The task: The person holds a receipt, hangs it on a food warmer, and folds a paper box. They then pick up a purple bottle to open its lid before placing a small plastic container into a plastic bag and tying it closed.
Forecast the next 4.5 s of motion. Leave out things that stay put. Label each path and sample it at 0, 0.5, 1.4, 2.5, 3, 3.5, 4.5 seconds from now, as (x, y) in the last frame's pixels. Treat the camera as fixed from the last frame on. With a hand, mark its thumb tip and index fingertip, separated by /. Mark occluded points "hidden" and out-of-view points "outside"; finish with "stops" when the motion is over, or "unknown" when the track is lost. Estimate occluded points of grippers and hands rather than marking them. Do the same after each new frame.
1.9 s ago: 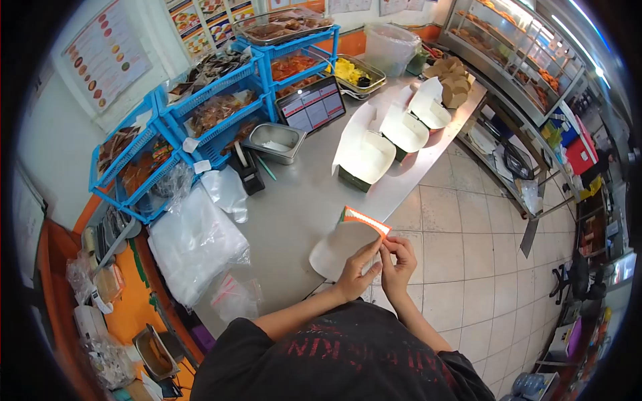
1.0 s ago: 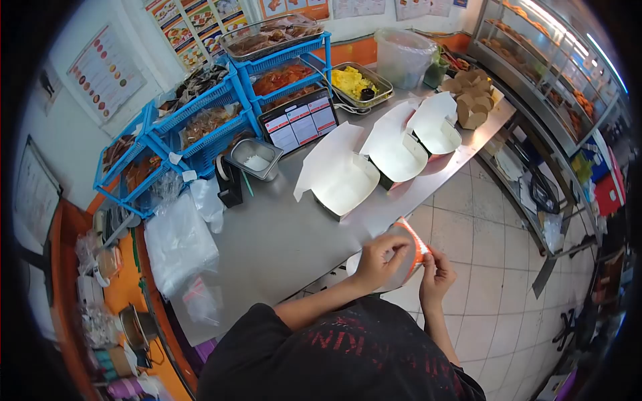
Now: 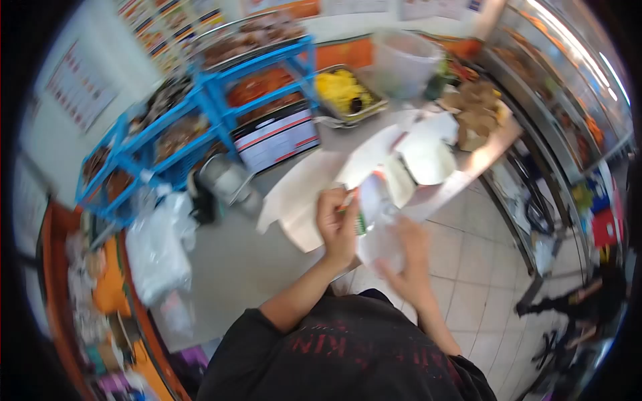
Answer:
white paper box with orange and green print: (375, 219) (490, 176) (434, 134) (424, 126) stops
small plastic container of yellow liquid: hidden hidden (507, 175) (452, 176) hidden hidden (212, 279)
open white takeaway box: (381, 165) (381, 165) (341, 182) (338, 193) stops
open white takeaway box: (428, 150) (428, 150) (398, 150) (385, 149) stops
left hand: (355, 197)/(348, 202) (406, 192)/(400, 177) (393, 190)/(382, 181) (378, 216)/(375, 210) unknown
right hand: (384, 252)/(397, 225) (474, 201)/(472, 193) (431, 157)/(428, 156) (453, 138)/(470, 130) unknown

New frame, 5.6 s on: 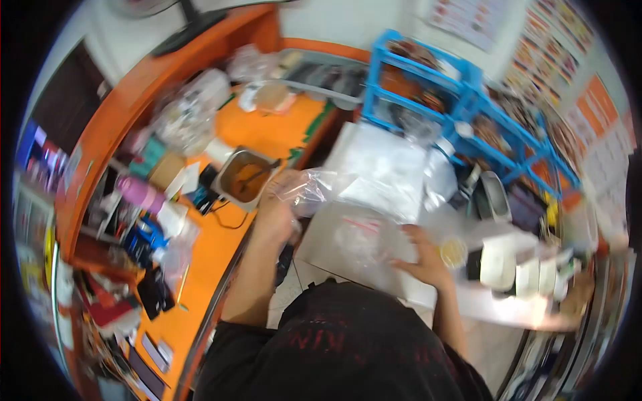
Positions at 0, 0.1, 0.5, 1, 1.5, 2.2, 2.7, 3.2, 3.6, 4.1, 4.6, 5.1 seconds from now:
clear plastic bag: (309, 190) (362, 229) (418, 212) (423, 214) (422, 214) (428, 270) (420, 252) (415, 254) (415, 269) (444, 261) (444, 253) (425, 259)
left hand: (294, 170)/(295, 177) (347, 176)/(349, 200) (415, 216)/(421, 219) (420, 237)/(409, 256) (419, 231)/(412, 251) (431, 264)/(428, 257) (420, 240)/(415, 248) (416, 235)/(418, 230) (419, 257)/(416, 258) (424, 240)/(419, 247) (426, 249)/(416, 242) (402, 251)/(409, 248)
right hand: (398, 259)/(408, 227) (377, 273)/(385, 235) (434, 248)/(423, 238) (419, 249)/(417, 253) (422, 243)/(418, 256) (429, 252)/(429, 265) (439, 253)/(444, 258) (427, 254)/(427, 251) (442, 258)/(436, 264) (458, 261)/(462, 269) (471, 249)/(470, 245) (448, 254)/(448, 245)

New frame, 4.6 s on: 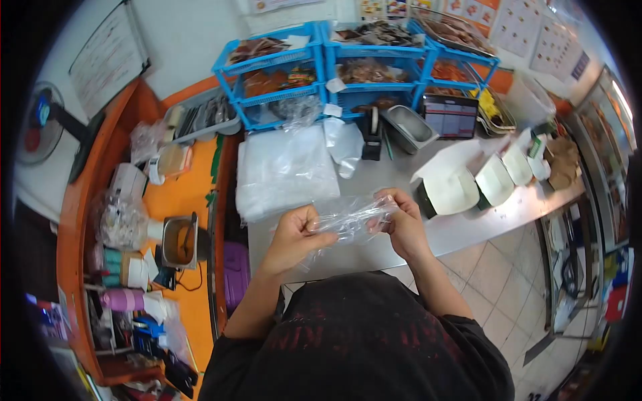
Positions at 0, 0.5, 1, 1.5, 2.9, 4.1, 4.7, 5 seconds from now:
small plastic container of yellow liquid: (386, 204) (386, 204) (386, 204) (387, 203) (371, 225) (382, 228) (372, 228) (379, 231)
clear plastic bag: (348, 221) (341, 234) (339, 221) (345, 227) (371, 227) (383, 222) (376, 223) (382, 228)
left hand: (325, 227)/(308, 228) (312, 239)/(317, 233) (327, 236)/(328, 204) (331, 231)/(333, 204) (351, 208)/(351, 207) (386, 201)/(371, 172) (375, 203)/(381, 200) (377, 221)/(380, 214)
right hand: (382, 199)/(377, 196) (367, 215)/(361, 207) (354, 238)/(349, 220) (384, 217)/(386, 181) (397, 222)/(396, 232) (390, 199)/(384, 189) (386, 223)/(387, 220) (388, 200)/(378, 195)

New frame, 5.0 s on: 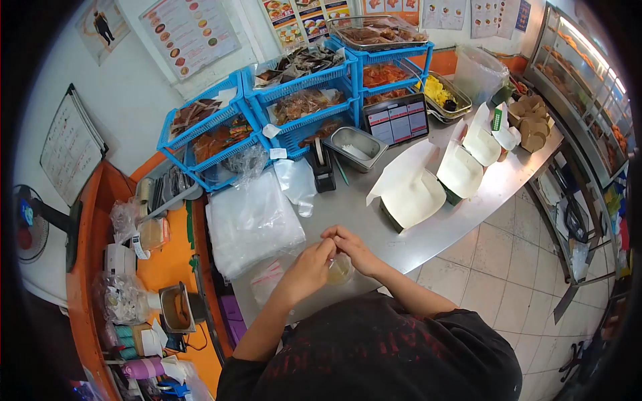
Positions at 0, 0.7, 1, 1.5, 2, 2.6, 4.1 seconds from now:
small plastic container of yellow liquid: (338, 268) (327, 272) (324, 273) (324, 266) (322, 264) (321, 270) (333, 244)
clear plastic bag: (338, 266) (328, 269) (324, 270) (325, 264) (323, 263) (322, 267) (335, 242)
left hand: (332, 260)/(332, 253) (320, 256)/(310, 257) (313, 264)/(303, 264) (304, 257)/(306, 268) (300, 254)/(301, 262) (321, 251)/(317, 255) (336, 259)/(317, 226)
right hand: (336, 238)/(326, 236) (325, 255)/(327, 251) (332, 257)/(336, 254) (340, 241)/(348, 257) (343, 243)/(351, 255) (330, 261)/(328, 255) (351, 241)/(347, 228)

